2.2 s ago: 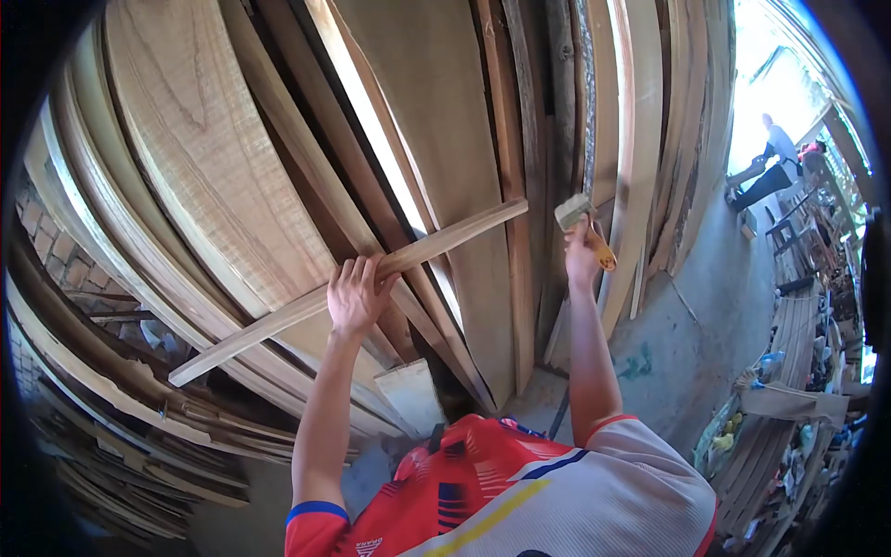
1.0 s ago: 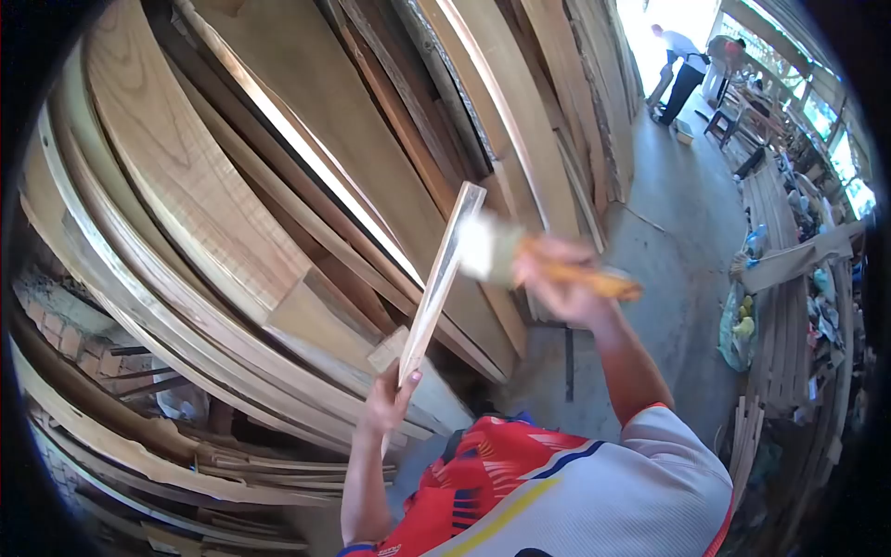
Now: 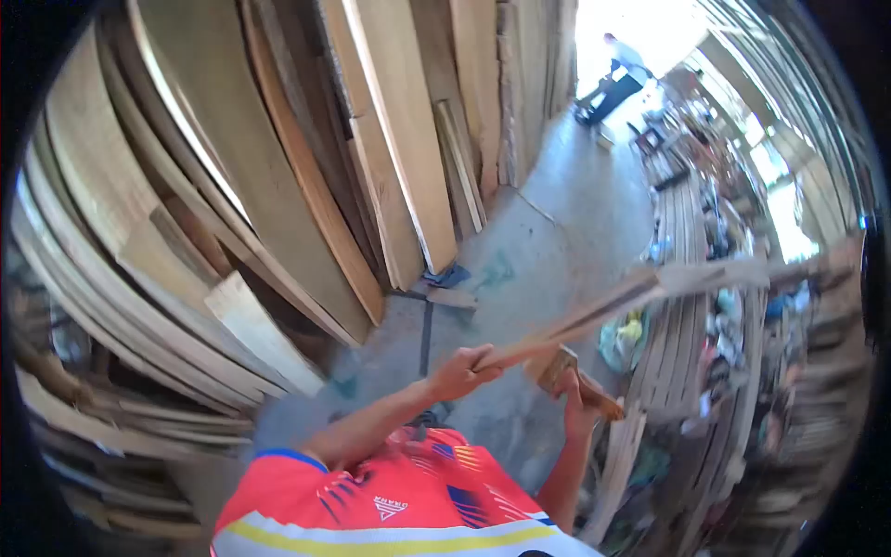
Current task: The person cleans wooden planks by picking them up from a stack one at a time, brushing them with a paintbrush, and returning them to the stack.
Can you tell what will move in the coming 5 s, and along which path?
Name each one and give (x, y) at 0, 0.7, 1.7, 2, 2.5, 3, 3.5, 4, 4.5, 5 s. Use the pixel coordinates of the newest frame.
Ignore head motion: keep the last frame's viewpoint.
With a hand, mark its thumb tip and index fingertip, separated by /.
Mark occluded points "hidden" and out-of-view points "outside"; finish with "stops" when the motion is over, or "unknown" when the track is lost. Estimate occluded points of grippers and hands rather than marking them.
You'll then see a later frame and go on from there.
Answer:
paintbrush with orange handle: (574, 382) (649, 252) (626, 136) (617, 127) (584, 106) (562, 98) (543, 87) (562, 127) (564, 196) (430, 320)
narrow wooden plank with dark streak: (557, 334) (590, 243) (525, 153) (512, 141) (473, 139) (468, 143) stops
left hand: (501, 371)/(493, 364) (594, 250)/(582, 254) (539, 143)/(526, 155) (523, 132)/(514, 142) (482, 130)/(478, 139) (485, 137)/(477, 145) (533, 125)/(530, 131) (604, 209)/(601, 213) (609, 278)/(602, 285) (519, 397)/(510, 405)
right hand: (571, 371)/(560, 382) (655, 248)/(648, 248) (624, 132)/(624, 141) (615, 124)/(617, 131) (581, 104)/(588, 109) (558, 98)/(565, 100) (542, 84)/(542, 90) (565, 130)/(561, 132) (569, 203)/(562, 203) (439, 326)/(428, 324)

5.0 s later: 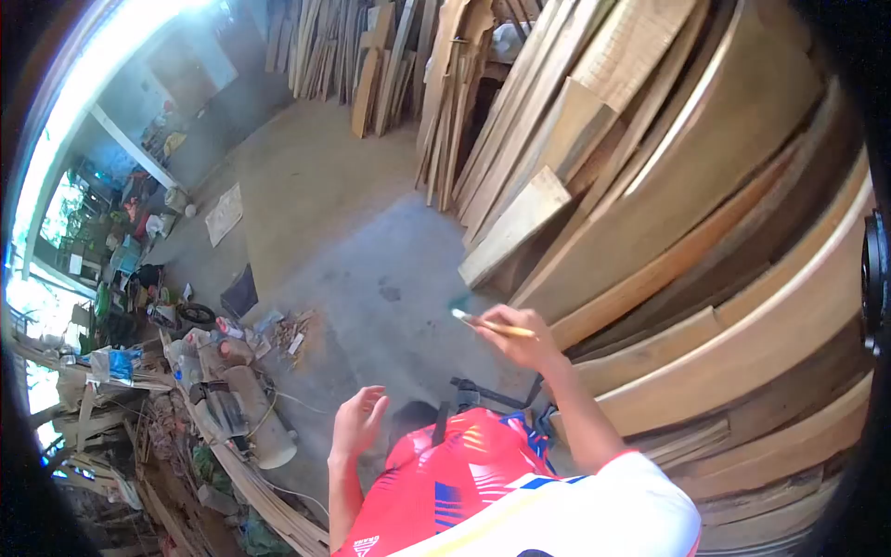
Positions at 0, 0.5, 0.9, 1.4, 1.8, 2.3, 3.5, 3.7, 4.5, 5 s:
paintbrush with orange handle: (490, 324) (401, 154) (428, 104) (441, 52) (448, 72) (414, 71) (411, 73) (412, 66) (467, 99) (527, 121)
narrow light-brown wooden plank: hidden (439, 139) (439, 139) (439, 139) (439, 139) (423, 161) (400, 125) (397, 117) (476, 91) (482, 114)
left hand: (384, 400)/(380, 391) (320, 201)/(320, 200) (379, 77)/(382, 75) (414, 51)/(415, 54) (443, 69)/(445, 68) (410, 97)/(417, 96) (369, 0)/(387, 12) outside/(387, 9) outside outside
right hand: (482, 331)/(487, 323) (395, 158)/(400, 154) (421, 103)/(427, 105) (436, 50)/(439, 54) (444, 70)/(448, 75) (412, 67)/(415, 72) (409, 68)/(407, 76) (419, 58)/(417, 64) (475, 95)/(466, 100) (532, 118)/(522, 123)

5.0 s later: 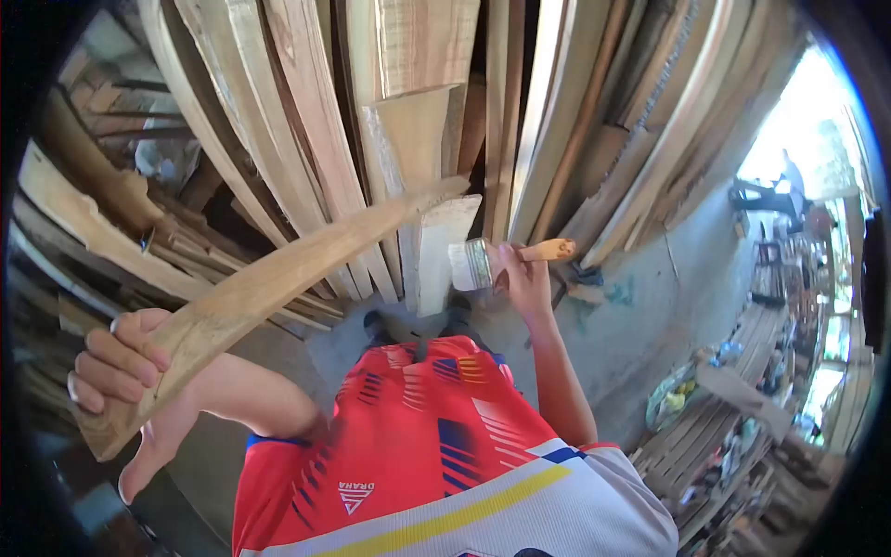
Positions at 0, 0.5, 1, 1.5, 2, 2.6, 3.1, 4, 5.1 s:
paintbrush with orange handle: (505, 258) (496, 205) (470, 204) (442, 214) (379, 305) (428, 245) (450, 266) (510, 233) (421, 240)
narrow light-brown wooden plank: (306, 262) (374, 319) (356, 334) (345, 329) (332, 344) (365, 354) (401, 383) (394, 341) (359, 329)
left hand: (146, 508)/(100, 403) outside/(268, 502) (257, 525)/(274, 483) (231, 504)/(259, 478) (218, 532)/(238, 501) outside/(272, 541) outside outside/(339, 554) (226, 501)/(272, 491)
right hand: (505, 247)/(502, 265) (487, 202)/(485, 204) (466, 195)/(467, 206) (433, 209)/(435, 219) (367, 322)/(361, 312) (418, 254)/(424, 253) (445, 266)/(443, 271) (506, 224)/(504, 230) (411, 250)/(413, 251)

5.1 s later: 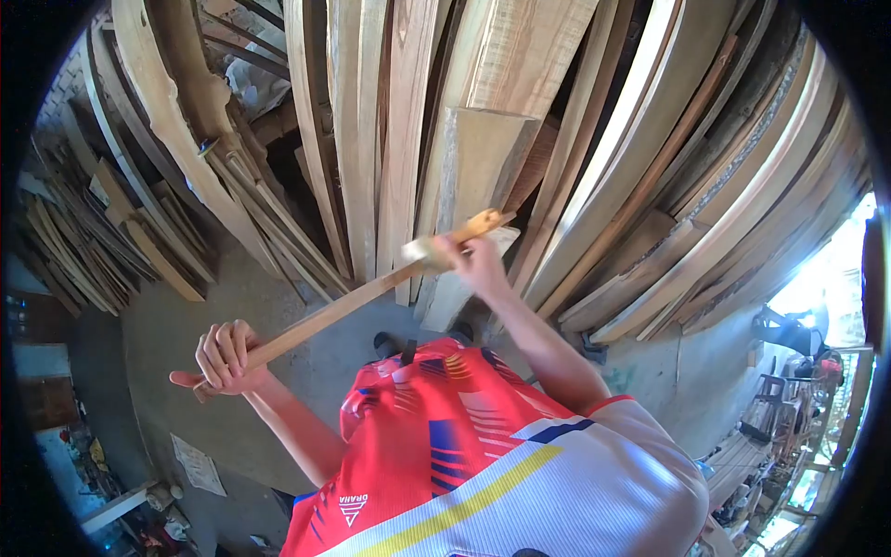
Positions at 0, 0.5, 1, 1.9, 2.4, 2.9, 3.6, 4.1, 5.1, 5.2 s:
paintbrush with orange handle: (452, 238) (482, 242) (414, 252) (212, 343) (279, 345) (498, 255) (511, 224) (492, 230) (490, 234) (504, 220)
narrow light-brown wooden plank: (366, 294) (359, 293) (302, 324) (260, 337) (283, 324) (375, 290) (398, 277) (398, 286) (372, 297) (372, 298)
left hand: (172, 377)/(219, 389) (178, 364)/(223, 376) (181, 368)/(218, 372) (183, 357)/(185, 307) (181, 355)/(212, 350) (204, 365)/(231, 359) (204, 378)/(233, 369) (216, 414)/(243, 393) (221, 384)/(242, 373) (222, 385)/(243, 373)
right hand: (441, 243)/(442, 247) (466, 241)/(471, 244) (399, 249)/(401, 256) (210, 362)/(207, 349) (271, 359)/(267, 344) (491, 255)/(496, 256) (508, 223)/(505, 228) (485, 234)/(489, 235) (482, 233)/(486, 236) (499, 222)/(511, 226)

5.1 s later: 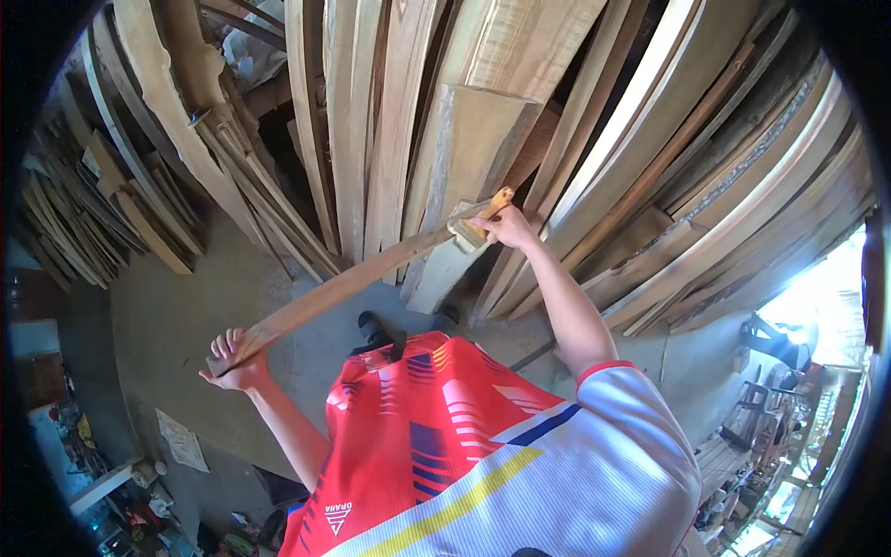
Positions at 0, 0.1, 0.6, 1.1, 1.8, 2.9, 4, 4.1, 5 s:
paintbrush with orange handle: (482, 220) (497, 207) (469, 215) (508, 221) (538, 231) (497, 336) (588, 261) (593, 253) (559, 283)
narrow light-brown wooden plank: (355, 280) (355, 281) (349, 284) (367, 277) (388, 278) (232, 327) (425, 216) (428, 220) (343, 260)
left hand: (198, 367)/(219, 355) (199, 367)/(220, 355) (203, 369)/(222, 356) (203, 372)/(220, 361) (221, 402)/(242, 388) (163, 313)/(181, 321) (99, 233)/(141, 226) (108, 266)/(147, 256) (100, 402)/(127, 362)
right hand: (473, 218)/(478, 222) (492, 208)/(504, 213) (465, 219)/(472, 219) (489, 215)/(488, 214) (536, 228)/(535, 222) (495, 330)/(495, 329) (601, 263)/(586, 254) (604, 254)/(590, 248) (567, 281)/(556, 278)

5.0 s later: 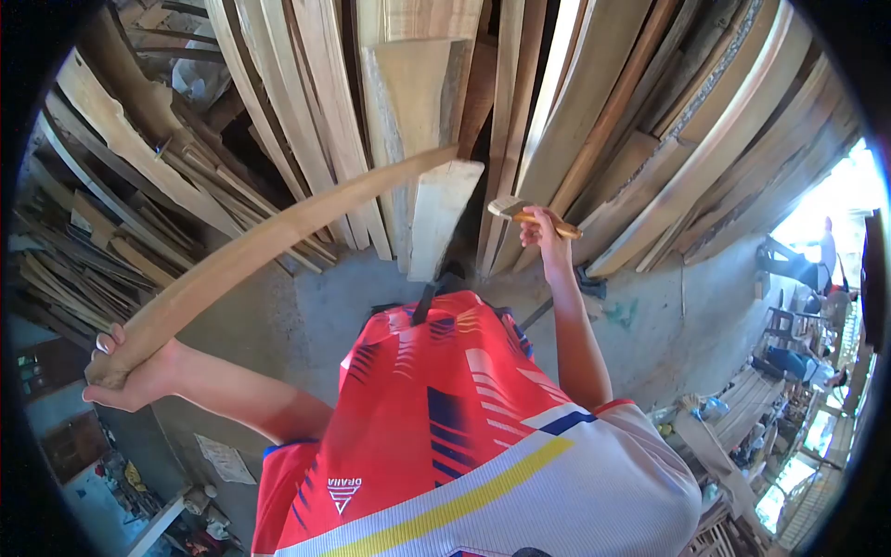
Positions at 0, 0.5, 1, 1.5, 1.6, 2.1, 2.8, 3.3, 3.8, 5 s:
paintbrush with orange handle: (530, 217) (522, 326) (551, 345) (541, 313) (514, 288) (451, 157) (431, 174) (402, 106) (406, 117) (383, 66)
narrow light-brown wooden plank: (276, 234) (203, 299) (174, 333) (177, 320) (183, 307) (262, 218) (252, 158) (290, 33) (314, 30) (339, 93)
left hand: (88, 402)/(105, 364) (66, 385)/(85, 338) (70, 398)/(83, 357) (66, 388)/(82, 340) (57, 399)/(68, 350) (82, 332)/(96, 301) (127, 167)/(140, 167) outside outside (379, 104)/(335, 64)
right hand: (539, 213)/(527, 213) (532, 321)/(522, 316) (566, 346)/(557, 337) (554, 316)/(548, 303) (523, 291)/(520, 277) (456, 158)/(454, 142) (422, 171)/(421, 172) (409, 99)/(402, 86) (415, 106)/(403, 101) (390, 52)/(375, 54)

